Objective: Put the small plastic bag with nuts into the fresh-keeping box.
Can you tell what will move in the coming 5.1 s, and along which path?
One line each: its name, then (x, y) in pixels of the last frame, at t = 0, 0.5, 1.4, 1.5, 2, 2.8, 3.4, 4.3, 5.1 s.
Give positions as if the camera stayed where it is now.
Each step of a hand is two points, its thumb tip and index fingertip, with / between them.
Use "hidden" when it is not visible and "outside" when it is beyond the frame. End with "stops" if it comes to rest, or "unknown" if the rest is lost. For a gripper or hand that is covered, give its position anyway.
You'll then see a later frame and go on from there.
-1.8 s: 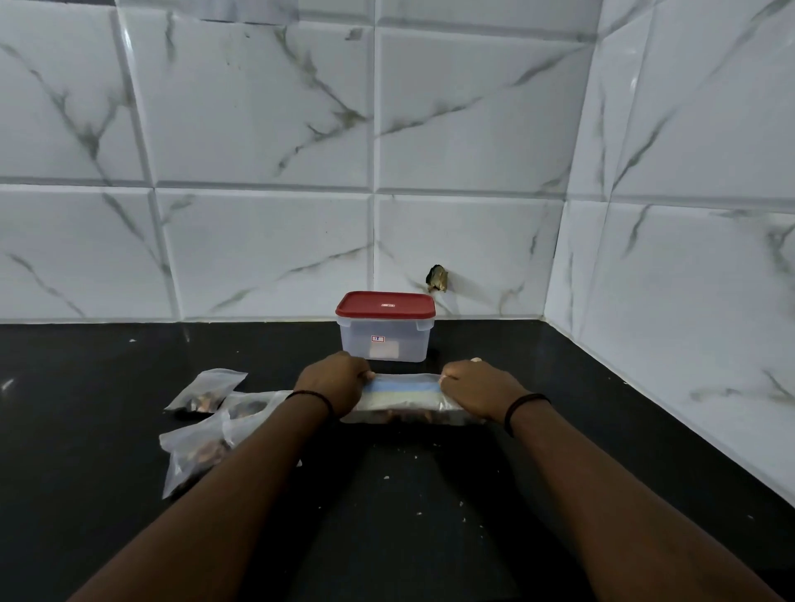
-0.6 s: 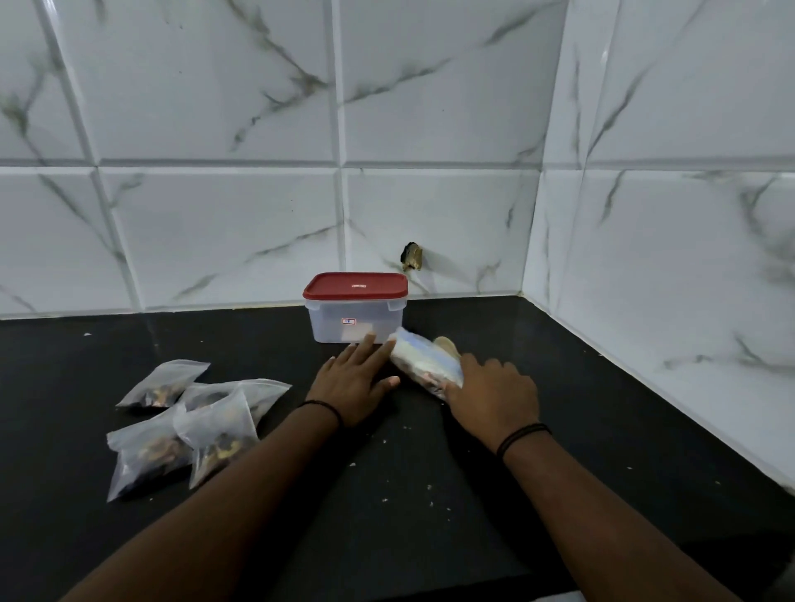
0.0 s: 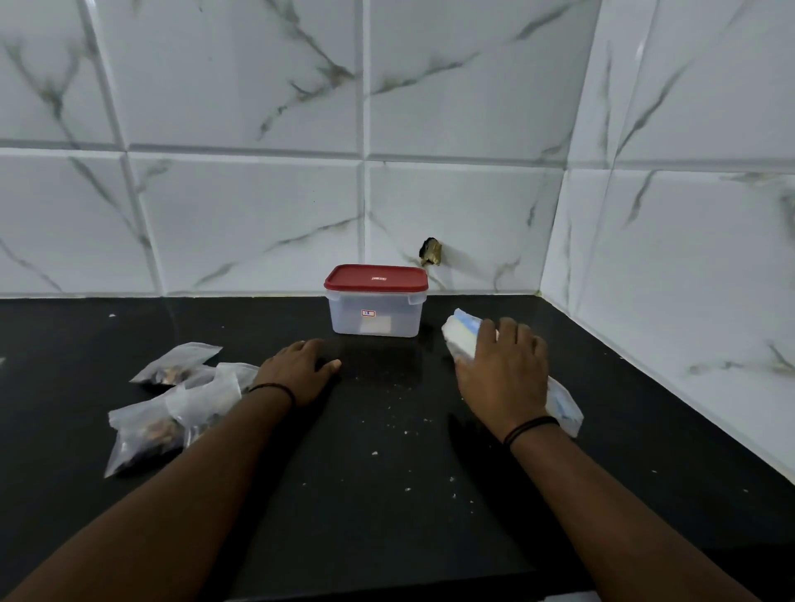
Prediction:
clear plastic box: (376, 313) (355, 313) (357, 361) (355, 364) (355, 364) (364, 348) (370, 346) (338, 349) (338, 349)
red box lid: (376, 278) (367, 276) (356, 313) (357, 313) (361, 313) (360, 291) (370, 264) (531, 260) (539, 353)
left hand: (339, 360)/(321, 340) (326, 339)/(297, 309) (347, 383)/(316, 312) (341, 382)/(317, 318) (344, 382)/(314, 322) (345, 378)/(326, 312) (345, 369)/(338, 318) (412, 356)/(415, 316) (444, 391)/(450, 356)
right hand: (461, 364)/(490, 341) (344, 300)/(369, 267) (321, 346)/(349, 319) (303, 345)/(352, 328) (298, 335)/(351, 335) (382, 303)/(392, 301) (393, 284)/(405, 295) (570, 264)/(577, 255) (563, 333)/(572, 346)

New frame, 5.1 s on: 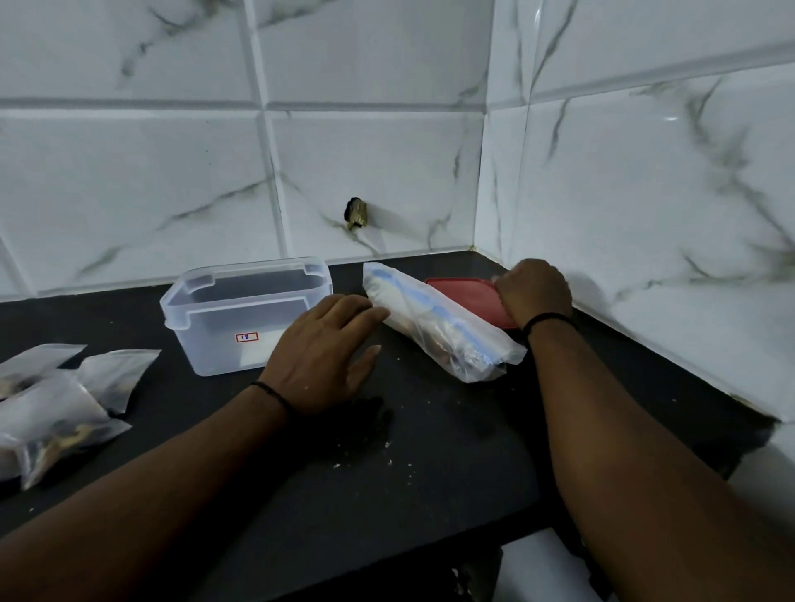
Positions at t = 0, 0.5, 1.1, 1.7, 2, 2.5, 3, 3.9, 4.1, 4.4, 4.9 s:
red box lid: (475, 299) (454, 303) stops
large zip bag with blue seal: (440, 324) (426, 335) (441, 349) (430, 355) (438, 333) (269, 270) (179, 254) (214, 322) stops
left hand: (376, 352)/(379, 313) (373, 344)/(374, 311) (391, 348)/(394, 305) (379, 335)/(384, 293) (357, 302)/(352, 285) (248, 228)/(262, 238) (172, 236)/(127, 212) (205, 266)/(218, 265) (237, 263)/(213, 307) (236, 269)/(231, 280) (224, 267)/(224, 275)
right hand: (496, 277)/(507, 289) (412, 309)/(441, 320) (419, 325)/(427, 331) (396, 337)/(427, 327) (403, 323)/(417, 315) (282, 276)/(293, 264) (303, 256)/(321, 236) (280, 279)/(282, 284) (278, 280)/(284, 264) (236, 272)/(293, 302) (312, 228)/(328, 259)

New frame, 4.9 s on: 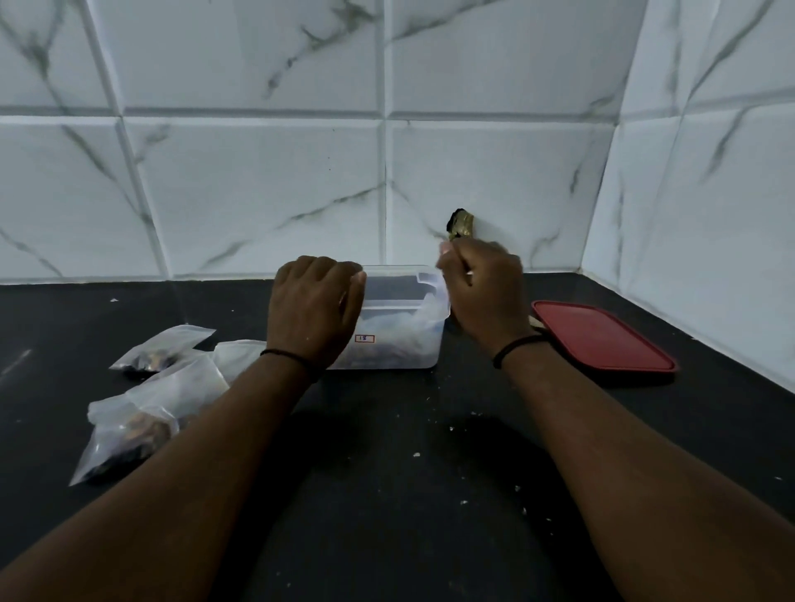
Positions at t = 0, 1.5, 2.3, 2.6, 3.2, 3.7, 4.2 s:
red box lid: (601, 336) (396, 224) (420, 229) (509, 212) (459, 319) (478, 320) (499, 322)
small plastic bag of nuts: (238, 356) (238, 356) (238, 356) (238, 356) (238, 356) (250, 367) (262, 321)
left hand: (354, 273)/(348, 280) (302, 233)/(298, 238) (340, 239)/(318, 189) (407, 303)/(388, 297) (370, 270)/(350, 302) (284, 335)/(251, 339) (286, 264)/(263, 272)
right hand: (445, 241)/(454, 273) (464, 219)/(508, 161) (492, 226)/(512, 203) (556, 229)/(558, 215) (487, 336)/(463, 331) (439, 286)/(424, 294) (413, 299)/(390, 307)

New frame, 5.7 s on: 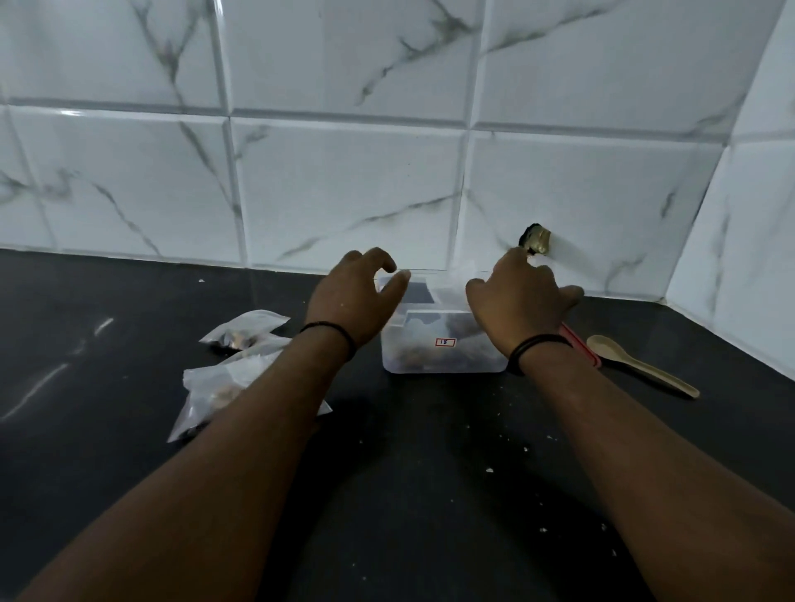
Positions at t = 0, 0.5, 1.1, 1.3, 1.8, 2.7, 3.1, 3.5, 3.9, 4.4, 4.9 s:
small plastic bag of nuts: (460, 302) (480, 325) (485, 322) (486, 321) (490, 317) hidden hidden hidden hidden hidden hidden
small plastic bag of nuts: (257, 369) (257, 369) (257, 369) (257, 369) (284, 387) (420, 296) (422, 323) (427, 327) hidden hidden hidden
small plastic bag of nuts: (209, 397) (209, 397) (209, 397) (209, 397) (209, 397) (209, 397) (209, 397) (209, 397) (205, 411) (254, 353) (463, 211)
left hand: (404, 268)/(389, 270) (401, 266)/(392, 281) (377, 274)/(387, 270) (362, 269)/(369, 263) (230, 269)/(235, 282) (292, 327)/(262, 338) (294, 336)/(255, 352) (298, 349)/(262, 351) (280, 370)/(260, 360) (303, 278)/(289, 266) (283, 294)/(272, 306)
right hand: (490, 278)/(502, 274) (476, 269)/(479, 282) (460, 276)/(473, 311) (461, 282)/(462, 293) (274, 367)/(312, 383) (428, 273)/(442, 281) (435, 257)/(448, 277) (427, 247)/(443, 289) (356, 259)/(377, 293) (274, 356)/(292, 348) (480, 226)/(490, 227)

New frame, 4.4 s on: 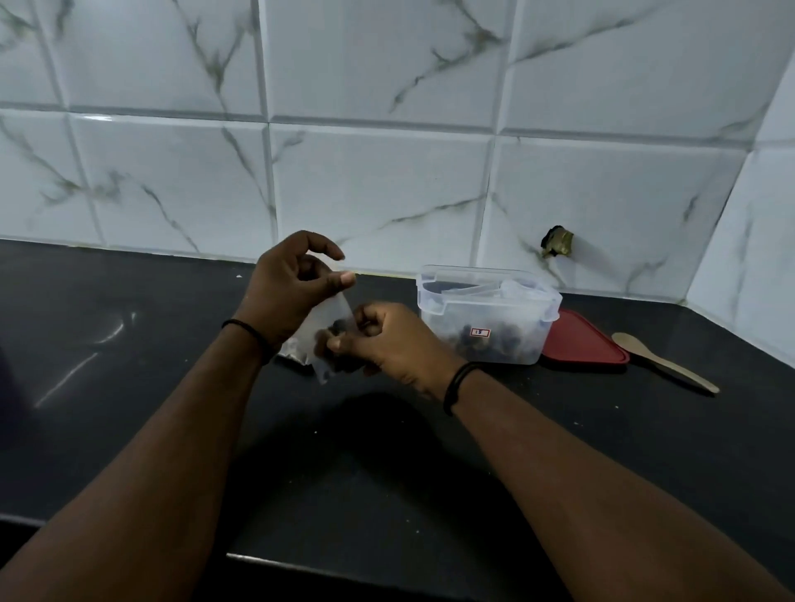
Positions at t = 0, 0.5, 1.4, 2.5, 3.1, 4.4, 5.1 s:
small plastic bag of nuts: (327, 334) (505, 214) hidden hidden hidden hidden hidden
small plastic bag of nuts: (294, 351) (294, 351) (321, 344) (394, 272) (498, 305) hidden hidden
small plastic bag of nuts: (306, 317) (306, 317) (306, 317) (306, 317) (302, 312) (415, 275) hidden
left hand: (352, 273)/(339, 262) (327, 288)/(317, 299) (317, 324)/(275, 321) (318, 274)/(305, 280) (315, 328)/(303, 306) (387, 264)/(417, 264) (390, 300)/(386, 294)
right hand: (326, 342)/(339, 336) (513, 228)/(522, 228) (365, 290)/(386, 320) (405, 264)/(411, 277) (522, 281)/(534, 261) (392, 252)/(389, 271) (447, 270)/(442, 275)

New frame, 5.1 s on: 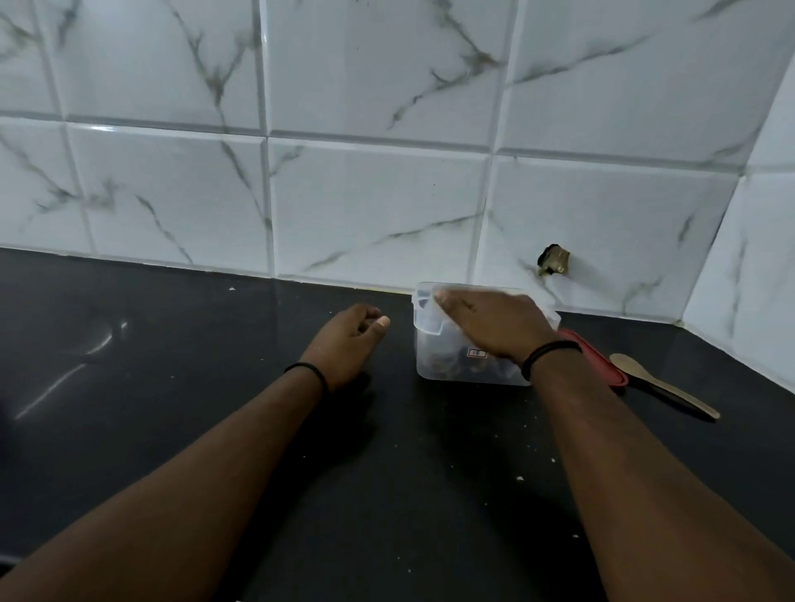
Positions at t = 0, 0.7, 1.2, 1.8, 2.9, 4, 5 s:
clear plastic box: (475, 341) (477, 339) (481, 338) (479, 338) (475, 358) (469, 377) (472, 380)
red box lid: (596, 360) (596, 360) (604, 355) (627, 292) (537, 294) (509, 329) (518, 335)
left hand: (385, 317)/(380, 311) (426, 351)/(408, 294) (399, 310)/(404, 318) (415, 291)/(417, 290) (435, 286)/(415, 277) (418, 294)/(419, 291) (442, 320)/(430, 278)
right hand: (443, 288)/(438, 292) (503, 294)/(509, 335) (530, 380)/(553, 370) (632, 272)/(628, 272) (568, 283)/(587, 275) (542, 306)/(533, 297) (519, 316)/(514, 299)

